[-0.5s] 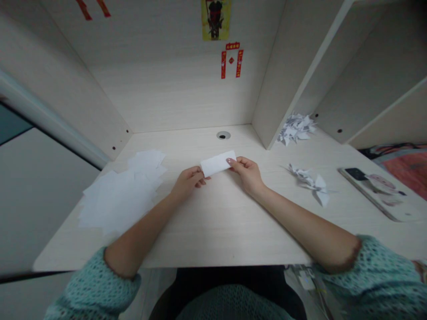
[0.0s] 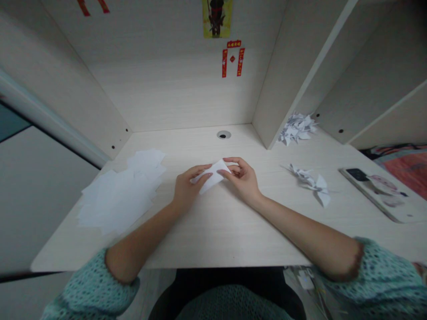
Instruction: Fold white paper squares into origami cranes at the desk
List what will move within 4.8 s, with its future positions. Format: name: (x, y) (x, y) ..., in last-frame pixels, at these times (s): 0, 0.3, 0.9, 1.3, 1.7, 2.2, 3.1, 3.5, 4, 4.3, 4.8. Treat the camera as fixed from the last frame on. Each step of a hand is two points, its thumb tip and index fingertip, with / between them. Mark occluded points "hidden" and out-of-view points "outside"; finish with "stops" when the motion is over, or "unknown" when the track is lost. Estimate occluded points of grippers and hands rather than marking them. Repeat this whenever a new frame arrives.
left hand: (211, 174)/(211, 167) (209, 173)/(210, 167) (207, 172)/(208, 166) (207, 173)/(207, 165) (209, 172)/(203, 158) (215, 177)/(210, 187) (213, 176)/(210, 182) (213, 177)/(209, 182) (211, 173)/(210, 180) (203, 166)/(204, 172) (195, 162)/(196, 167)
right hand: (221, 172)/(223, 162) (222, 170)/(221, 163) (222, 170)/(221, 160) (210, 181)/(213, 185) (213, 178)/(217, 186) (218, 171)/(221, 181) (243, 150)/(240, 159) (220, 172)/(221, 173) (215, 177)/(215, 179) (210, 186)/(209, 188) (210, 186)/(210, 188)

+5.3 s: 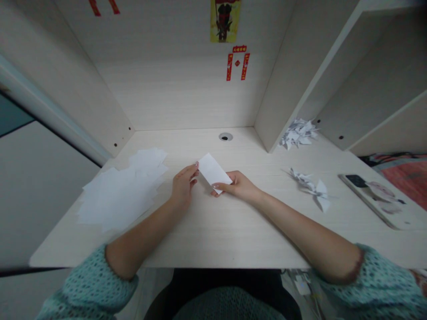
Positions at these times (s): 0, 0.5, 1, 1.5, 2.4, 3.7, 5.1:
white paper square: (216, 173) (228, 159) (211, 173) (212, 170) (210, 176) (203, 178) (212, 171)
left hand: (199, 164)/(200, 169) (201, 163)/(203, 164) (220, 182)/(213, 163) (215, 177)/(214, 167) (212, 175)/(214, 170) (211, 171)/(209, 171) (214, 178)/(210, 179)
right hand: (214, 186)/(213, 191) (224, 168)/(222, 173) (219, 183)/(212, 170) (216, 183)/(213, 172) (220, 176)/(218, 174) (213, 182)/(213, 187) (212, 189)/(211, 169)

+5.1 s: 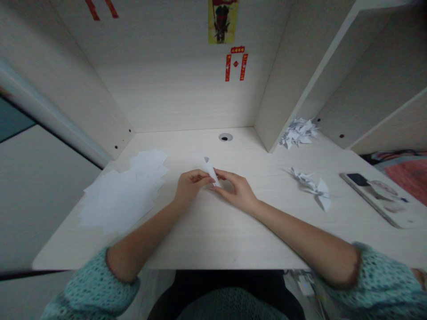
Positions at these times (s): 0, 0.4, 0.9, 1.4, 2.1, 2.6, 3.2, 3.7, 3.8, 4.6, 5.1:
white paper square: (212, 172) (214, 171) (214, 168) (220, 169) (214, 164) (214, 165) (214, 172) (214, 174) (214, 174) (216, 181) (218, 180)
left hand: (214, 180)/(211, 180) (212, 176)/(208, 177) (203, 168)/(200, 167) (208, 170)/(202, 157) (212, 175)/(203, 158) (206, 169)/(204, 159) (207, 170)/(202, 157) (209, 172)/(206, 161) (208, 173)/(206, 162) (209, 176)/(213, 171) (216, 180)/(215, 170)
right hand: (212, 191)/(211, 170) (221, 178)/(216, 171) (229, 168)/(226, 166) (235, 165)/(229, 162) (222, 174)/(223, 160) (222, 175)/(222, 161) (221, 177)/(222, 164) (221, 179)/(221, 167) (220, 181)/(220, 167) (218, 182)/(217, 170) (219, 179)/(218, 166)

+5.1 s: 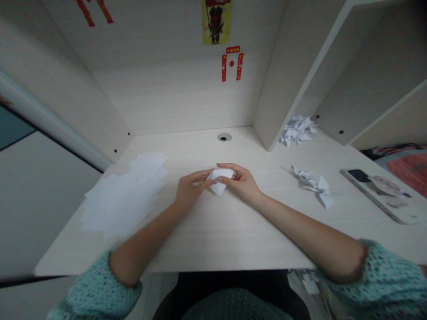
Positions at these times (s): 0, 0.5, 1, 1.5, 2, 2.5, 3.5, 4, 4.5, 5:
white paper square: (218, 180) (218, 181) (216, 176) (219, 182) (219, 183) (217, 181) (214, 184) (214, 179) (214, 181) (211, 174)
left hand: (216, 181)/(214, 171) (217, 181)/(217, 170) (213, 176)/(213, 173) (216, 182)/(218, 180) (215, 180)/(218, 177) (213, 178)/(217, 176) (211, 175)/(213, 172) (214, 179)/(214, 171) (214, 180)/(214, 173) (212, 177)/(210, 172)
right hand: (219, 179)/(217, 167) (219, 179)/(215, 168) (218, 182)/(218, 163) (230, 173)/(222, 172) (221, 185)/(216, 175) (218, 189)/(213, 174) (219, 184)/(213, 176) (218, 179)/(219, 178) (217, 181)/(216, 175) (221, 176)/(223, 173)

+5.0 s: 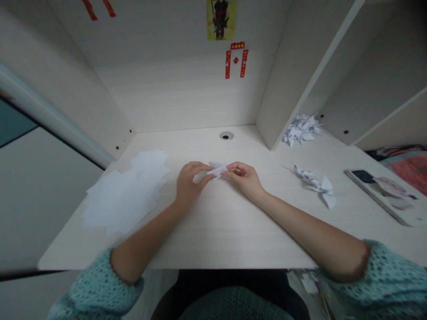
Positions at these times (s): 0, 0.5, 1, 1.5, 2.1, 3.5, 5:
left hand: (214, 176)/(212, 170) (216, 177)/(214, 174) (214, 176)/(213, 174) (215, 179)/(216, 170) (219, 182)/(209, 156) (215, 176)/(216, 174) (218, 178)/(217, 177)

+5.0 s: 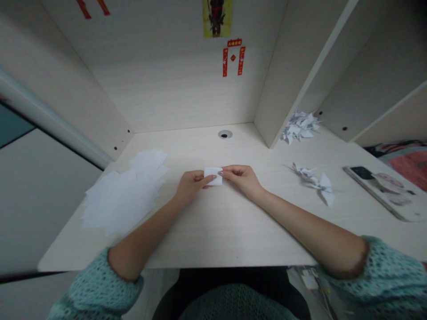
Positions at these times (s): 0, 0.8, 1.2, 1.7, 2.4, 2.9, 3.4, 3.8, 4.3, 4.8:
white paper square: (213, 176) (214, 177) (214, 178) (216, 174) (216, 174) (219, 176) (218, 175) (214, 179) (241, 149) (222, 170)
left hand: (216, 177)/(216, 176) (216, 177)/(217, 176) (217, 177)/(217, 178) (215, 175)/(217, 176) (216, 176)/(217, 177) (217, 178)/(218, 180) (217, 177)/(217, 180) (218, 178)/(218, 180) (210, 170)/(210, 173) (215, 176)/(215, 180)
right hand: (221, 174)/(219, 172) (221, 174)/(220, 173) (221, 172)/(219, 173) (223, 169)/(221, 170) (221, 171)/(220, 171) (219, 175)/(223, 180) (223, 169)/(223, 177) (220, 173)/(220, 179) (249, 145)/(245, 153) (228, 163)/(226, 169)

